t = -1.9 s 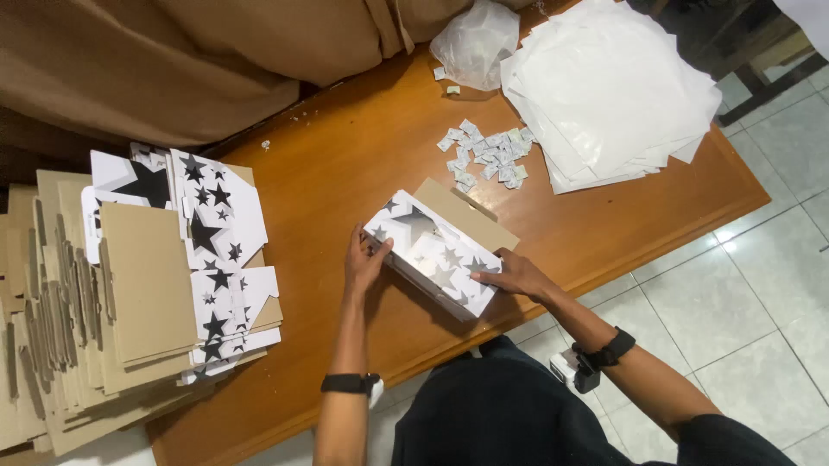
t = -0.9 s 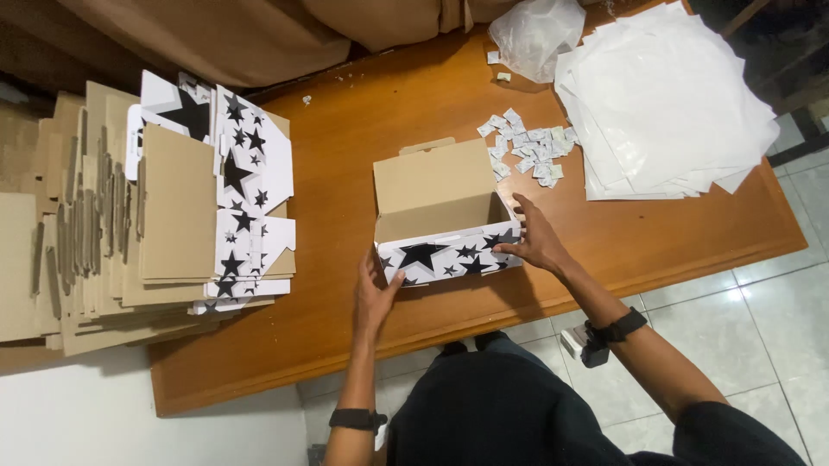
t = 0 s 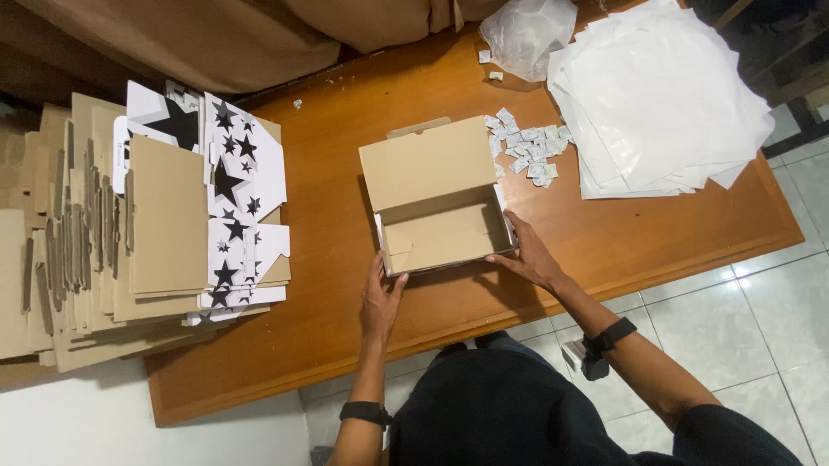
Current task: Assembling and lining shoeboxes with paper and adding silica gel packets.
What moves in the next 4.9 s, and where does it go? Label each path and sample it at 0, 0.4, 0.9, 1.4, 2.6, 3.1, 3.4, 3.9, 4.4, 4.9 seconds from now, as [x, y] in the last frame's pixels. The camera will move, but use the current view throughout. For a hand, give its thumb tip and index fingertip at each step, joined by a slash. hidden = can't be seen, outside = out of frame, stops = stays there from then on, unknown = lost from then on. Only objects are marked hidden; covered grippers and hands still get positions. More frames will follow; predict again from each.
white lining paper sheet: [655, 102] [655, 102] [655, 102] [655, 102] [655, 102] [653, 101] [651, 104] [663, 103] [670, 177] [548, 245]
left hand: [406, 275]/[381, 252] [404, 272]/[387, 259] [401, 276]/[388, 262] [414, 270]/[396, 246] [625, 161]/[612, 135] [614, 137]/[585, 128] [618, 147]/[588, 138] [612, 136]/[590, 130] [604, 136]/[556, 96] [462, 230]/[464, 226]
right hand: [489, 259]/[508, 211] [486, 252]/[507, 212] [490, 251]/[506, 217] [519, 251]/[542, 214] [713, 150]/[726, 128] [692, 122]/[712, 95] [692, 128]/[711, 99] [741, 103]/[732, 102] [748, 161]/[729, 156] [607, 193]/[603, 182]

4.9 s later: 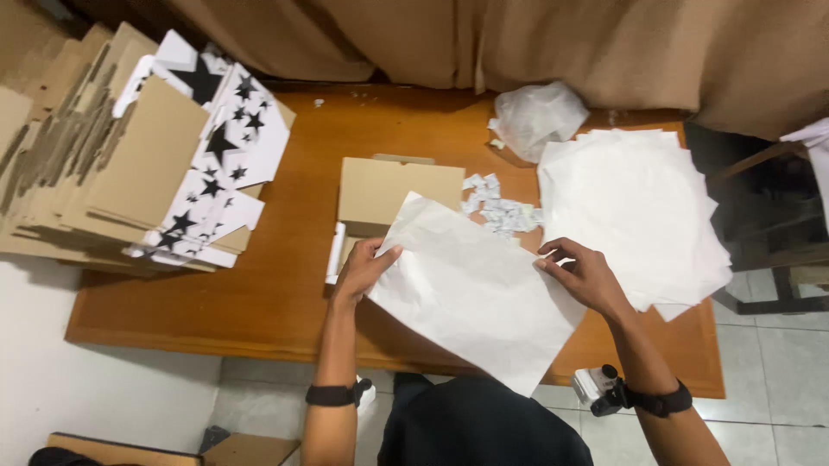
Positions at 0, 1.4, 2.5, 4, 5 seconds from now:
white lining paper sheet: [473, 291] [388, 260] [369, 247] [394, 273] [397, 275]
left hand: [401, 249]/[407, 247] [319, 267]/[314, 271] [325, 257]/[316, 244] [358, 277]/[377, 243] [367, 294]/[369, 249]
right hand: [540, 262]/[543, 252] [445, 228]/[456, 229] [404, 237]/[394, 221] [406, 280]/[395, 240] [419, 270]/[406, 237]

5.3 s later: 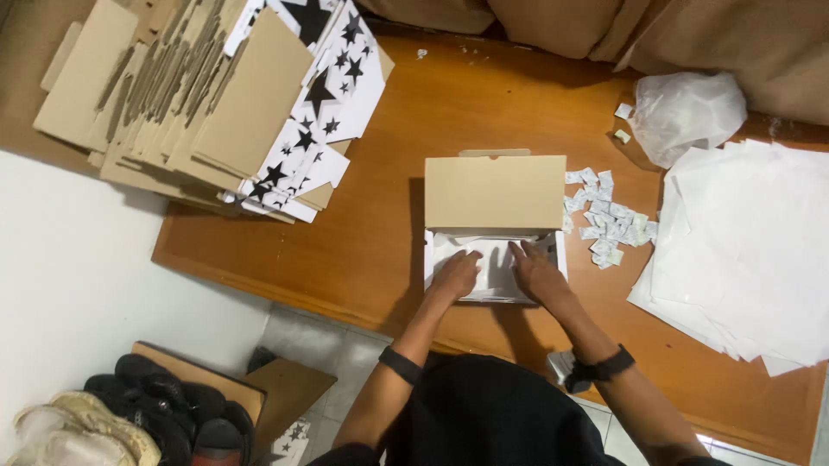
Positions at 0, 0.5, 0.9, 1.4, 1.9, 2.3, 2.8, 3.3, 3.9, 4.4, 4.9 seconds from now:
white shoebox with black stars: [495, 233] [495, 233] [495, 233] [495, 233] [495, 233] [495, 233] [495, 233] [495, 233] [507, 238] [512, 247] [516, 266]
small silica gel packet: hidden hidden hidden [678, 276] [665, 270] [706, 272] [615, 280] [517, 260] [512, 258] [512, 258] hidden
left hand: [479, 269]/[479, 255] [536, 290]/[531, 263] [657, 326]/[649, 296] [680, 287]/[667, 268] [657, 276]/[649, 265] [716, 274]/[706, 270] [622, 281]/[614, 278] [516, 258]/[510, 258] [454, 193]/[426, 176] [437, 189]/[449, 190] [464, 273]/[458, 256]
right hand: [517, 268]/[512, 241] [586, 286]/[605, 260] [684, 323]/[703, 300] [700, 289]/[701, 269] [691, 275]/[695, 263] [719, 281]/[725, 275] [635, 292]/[634, 281] [526, 265]/[531, 258] [578, 208]/[615, 187] [615, 217]/[603, 205] [578, 280]/[588, 266]

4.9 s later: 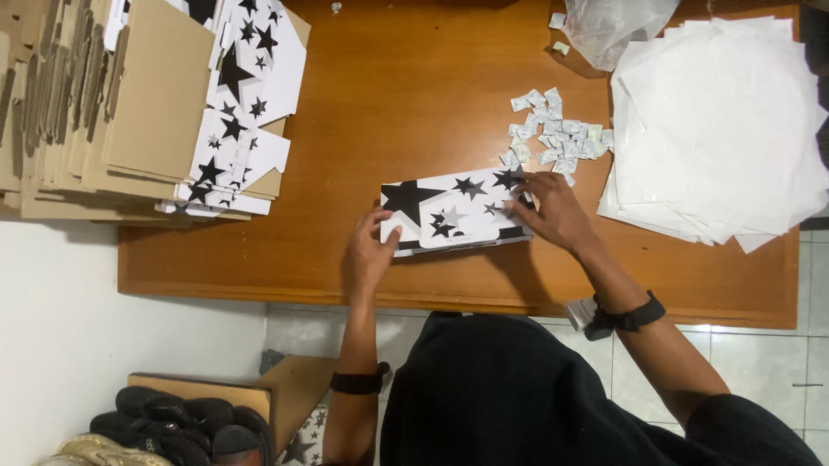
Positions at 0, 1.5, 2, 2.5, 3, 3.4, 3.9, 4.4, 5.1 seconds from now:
white shoebox with black stars: [456, 210] [451, 211] [453, 213] [455, 212] [457, 215] [449, 212] [442, 214] [447, 243] [402, 431]
left hand: [399, 229]/[390, 215] [448, 256]/[448, 240] [448, 256]/[450, 249] [452, 257]/[452, 252] [452, 255]/[455, 246] [462, 265]/[458, 257] [515, 270]/[479, 250] [506, 290]/[458, 294] outside
right hand: [509, 207]/[518, 191] [481, 259]/[459, 248] [480, 261]/[462, 248] [476, 257]/[464, 252] [483, 258]/[466, 238] [485, 225]/[488, 202] [505, 169]/[502, 159] [515, 235]/[497, 211] [505, 407]/[476, 383]

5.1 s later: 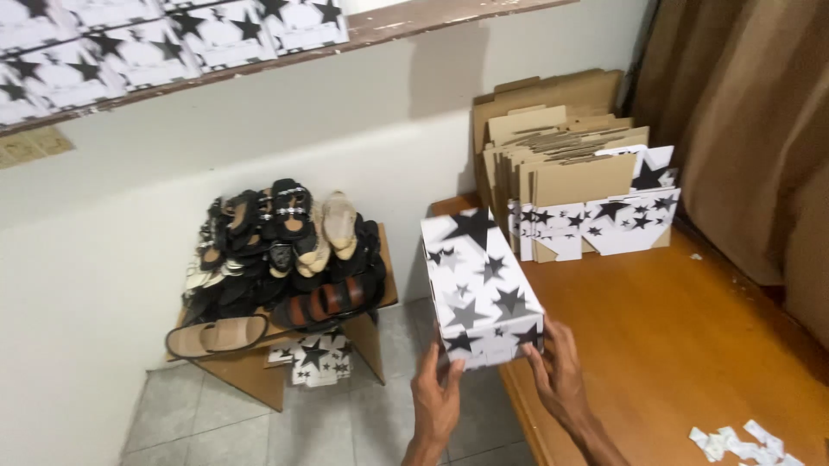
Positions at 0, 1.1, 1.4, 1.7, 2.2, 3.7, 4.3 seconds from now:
white shoebox with black stars: [479, 287] [404, 47] outside outside outside outside hidden
left hand: [461, 358]/[440, 329] [380, 141]/[342, 89] [357, 77]/[322, 23] [352, 31]/outside [344, 5]/outside [382, 14]/outside [442, 151]/[440, 138]
right hand: [528, 348]/[539, 316] [453, 107]/[487, 52] [427, 44]/outside outside outside [381, 29]/outside [481, 144]/[495, 128]

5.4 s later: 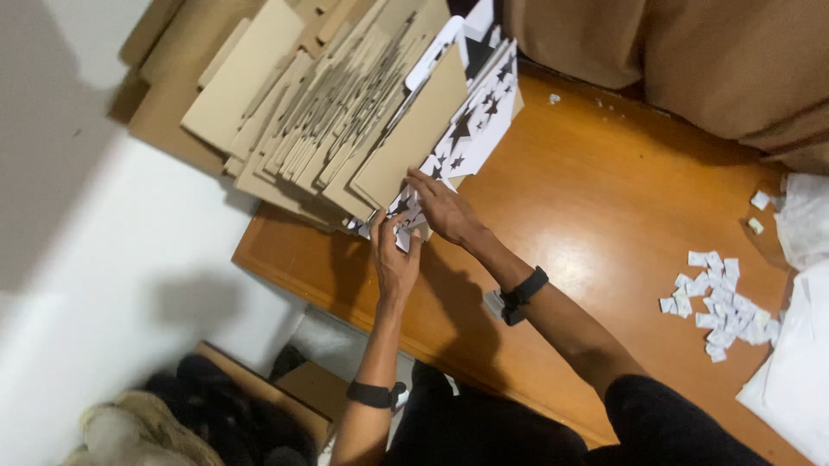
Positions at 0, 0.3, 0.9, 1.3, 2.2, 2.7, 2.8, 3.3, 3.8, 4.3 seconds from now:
star-patterned foldable shoebox blank: [460, 145] [468, 143] [497, 217] [597, 288] [755, 438] [697, 382] [676, 370] [621, 332] stops
left hand: [416, 233]/[402, 215] [415, 238]/[405, 225] [439, 291]/[436, 254] [527, 348]/[536, 326] [698, 431]/[692, 407] [642, 381]/[644, 339] [625, 366]/[628, 314] [593, 340]/[594, 285] [612, 356]/[613, 294] [631, 369]/[631, 312]
right hand: [426, 205]/[409, 177] [424, 202]/[412, 188] [537, 215]/[544, 204] [685, 349]/[722, 312] outside outside [802, 429]/[795, 417] [684, 352]/[695, 341] [643, 336]/[666, 323] [617, 369]/[671, 312]

